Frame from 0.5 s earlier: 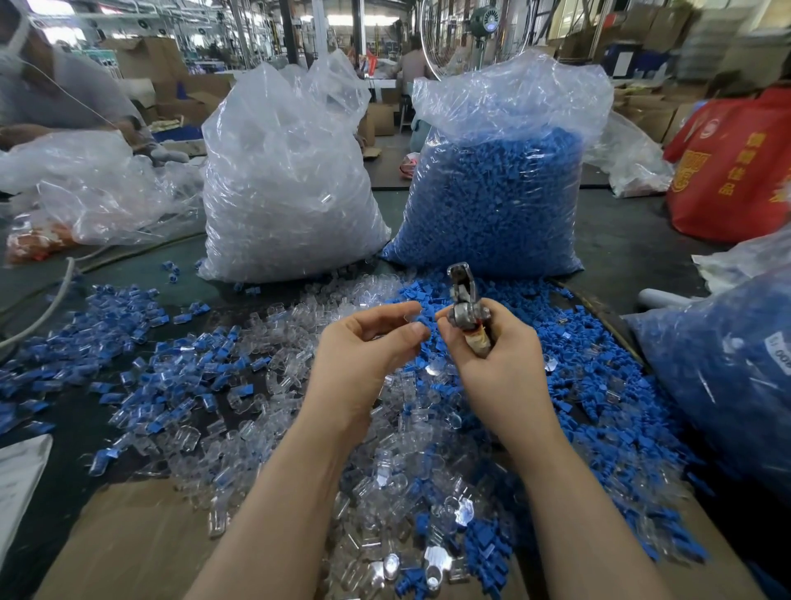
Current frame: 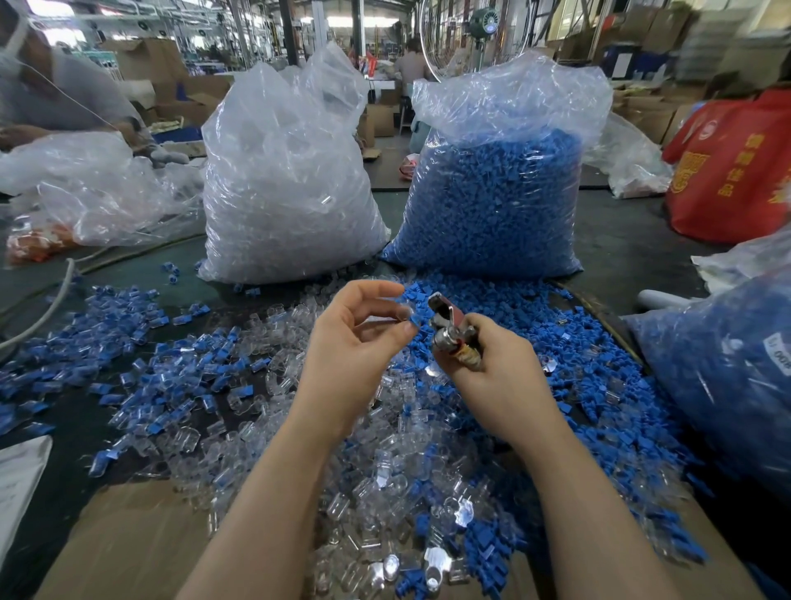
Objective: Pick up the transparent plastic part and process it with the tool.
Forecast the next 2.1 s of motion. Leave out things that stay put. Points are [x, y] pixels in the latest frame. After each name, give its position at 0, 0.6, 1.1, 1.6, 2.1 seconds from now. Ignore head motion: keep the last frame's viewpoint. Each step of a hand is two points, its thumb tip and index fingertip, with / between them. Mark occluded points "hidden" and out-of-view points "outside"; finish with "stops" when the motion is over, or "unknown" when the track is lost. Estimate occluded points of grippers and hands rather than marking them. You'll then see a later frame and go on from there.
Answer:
metal pliers with red handles: [452, 334] [445, 341] [442, 343] [449, 335] [483, 344]
small transparent plastic part with blue insert: [405, 312] [417, 322] [418, 326] [391, 302] hidden
left hand: [416, 330]/[407, 294] [415, 334]/[411, 293] [415, 335]/[411, 289] [391, 322]/[391, 290] [154, 339]/[178, 329]
right hand: [434, 346]/[449, 354] [429, 354]/[439, 354] [444, 366]/[445, 355] [446, 360]/[456, 344] [468, 356]/[499, 349]

